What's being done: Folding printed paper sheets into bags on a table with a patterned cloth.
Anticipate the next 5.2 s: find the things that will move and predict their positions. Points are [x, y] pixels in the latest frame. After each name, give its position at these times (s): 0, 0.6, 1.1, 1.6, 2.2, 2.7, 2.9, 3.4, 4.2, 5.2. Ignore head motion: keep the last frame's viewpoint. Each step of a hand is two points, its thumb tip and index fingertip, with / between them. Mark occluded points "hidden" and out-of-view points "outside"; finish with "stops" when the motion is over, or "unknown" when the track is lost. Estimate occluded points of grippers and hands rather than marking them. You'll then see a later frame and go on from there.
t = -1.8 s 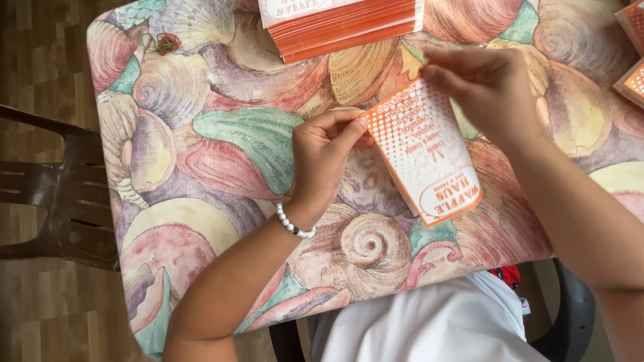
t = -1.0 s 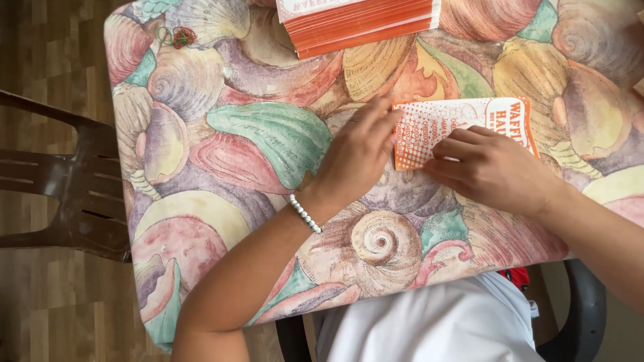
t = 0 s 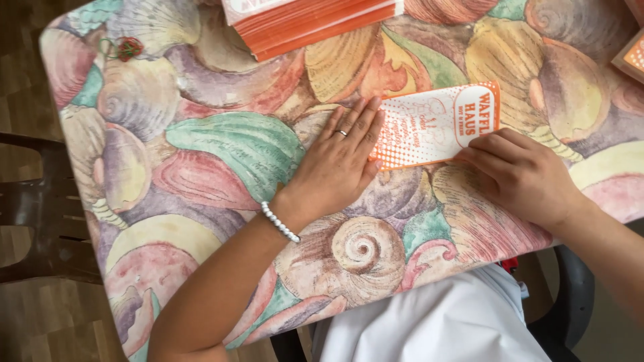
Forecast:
folded orange and white printed paper bag: [435, 127] [433, 125] [434, 124] [430, 123] [429, 121] [426, 117] [427, 119] [434, 121] [453, 132] [472, 142]
left hand: [383, 162]/[385, 111] [388, 162]/[389, 110] [389, 165]/[393, 111] [393, 168]/[394, 107] [384, 161]/[389, 104] [384, 164]/[392, 128] [387, 164]/[387, 122] [375, 163]/[382, 118] [409, 99]/[400, 96] [383, 93]/[367, 108]
right hand: [473, 165]/[459, 152] [486, 155]/[466, 147] [482, 160]/[470, 149] [466, 160]/[463, 148] [474, 85]/[461, 103] [450, 168]/[443, 154] [466, 174]/[464, 161] [454, 105]/[427, 93] [431, 104]/[435, 82] [483, 96]/[481, 97]

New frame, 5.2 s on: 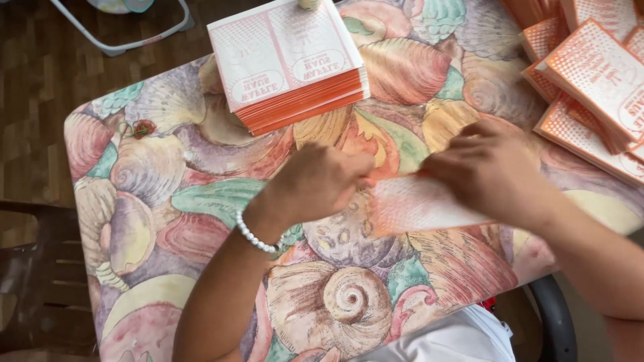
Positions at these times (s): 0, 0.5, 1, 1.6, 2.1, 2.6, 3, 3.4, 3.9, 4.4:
white two-panel printed paper sheet: [284, 50] [284, 50] [272, 45] [284, 55] [285, 60] [286, 60] [284, 59] [284, 59] [275, 66] [265, 67]
small cream-colored bottle: [309, 4] hidden hidden hidden hidden hidden hidden hidden [269, 34] hidden
left hand: [357, 169]/[346, 181] [254, 107]/[243, 82] [246, 90]/[245, 92] [249, 94]/[244, 96] [246, 95]/[211, 76] [247, 93]/[243, 89] [245, 92]/[210, 62] [252, 98]/[190, 58] [230, 109]/[245, 92] [234, 95]/[229, 89]
right hand: [435, 167]/[434, 169] [462, 16]/[447, 5] [271, 83]/[269, 87] [278, 67]/[282, 63] [269, 76]/[279, 85] [264, 80]/[274, 85] [267, 81]/[267, 81] [272, 83]/[255, 59] [285, 51]/[282, 49] [339, 23]/[332, 30]

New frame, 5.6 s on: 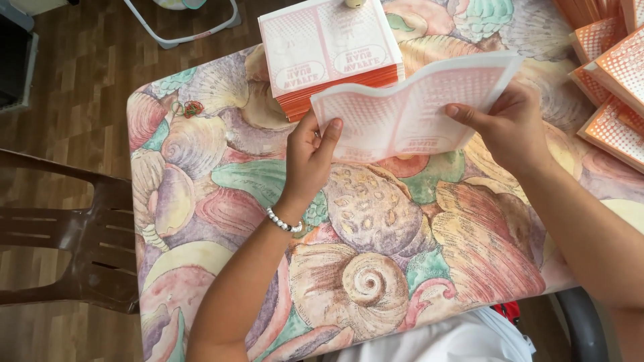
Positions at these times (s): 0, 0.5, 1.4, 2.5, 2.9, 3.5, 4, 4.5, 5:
white two-panel printed paper sheet: [406, 113] [392, 113] [392, 113] [388, 110] [386, 110] [386, 116] [394, 149] [422, 218] [424, 211]
left hand: [337, 121]/[340, 104] [333, 125]/[334, 112] [333, 129]/[333, 115] [334, 127]/[335, 112] [332, 128]/[337, 114] [338, 135]/[344, 120] [364, 175]/[375, 184] [355, 179]/[356, 167] [357, 178]/[361, 174]
right hand: [448, 114]/[455, 95] [441, 121]/[450, 91] [432, 124]/[441, 106] [431, 127]/[442, 111] [431, 128]/[438, 113] [370, 106]/[390, 43] [393, 106]/[397, 110] [384, 172]/[383, 171] [386, 170]/[380, 167]

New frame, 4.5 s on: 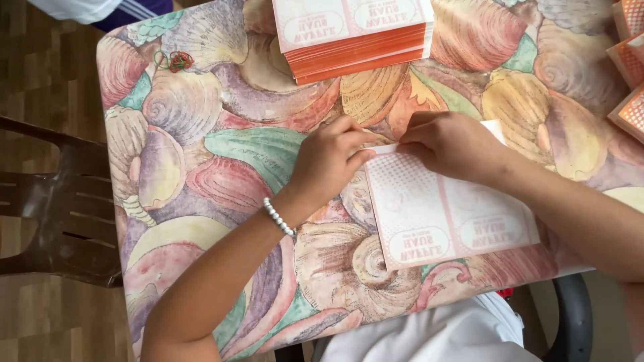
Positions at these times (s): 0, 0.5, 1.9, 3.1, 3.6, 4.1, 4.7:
left hand: [373, 154]/[375, 140] [373, 153]/[378, 148] [378, 153]/[368, 175] [366, 158]/[361, 170] [386, 178]/[394, 151] [389, 178]/[395, 149] [391, 180]/[405, 154]
right hand: [405, 147]/[402, 146] [406, 145]/[399, 141] [424, 161]/[420, 159] [424, 160]/[406, 151] [428, 154]/[434, 166] [455, 151]/[455, 157] [499, 144]/[482, 140]

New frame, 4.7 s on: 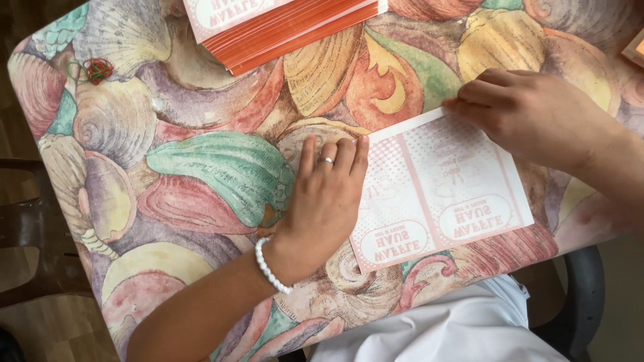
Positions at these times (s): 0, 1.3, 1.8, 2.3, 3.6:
left hand: [349, 173]/[362, 140] [389, 158]/[392, 133] [395, 148]/[426, 115] [370, 162]/[384, 131] [339, 174]/[358, 139]
right hand: [475, 108]/[455, 106] [469, 118]/[443, 106] [498, 104]/[489, 103] [472, 119]/[461, 116] [386, 142]/[393, 148]

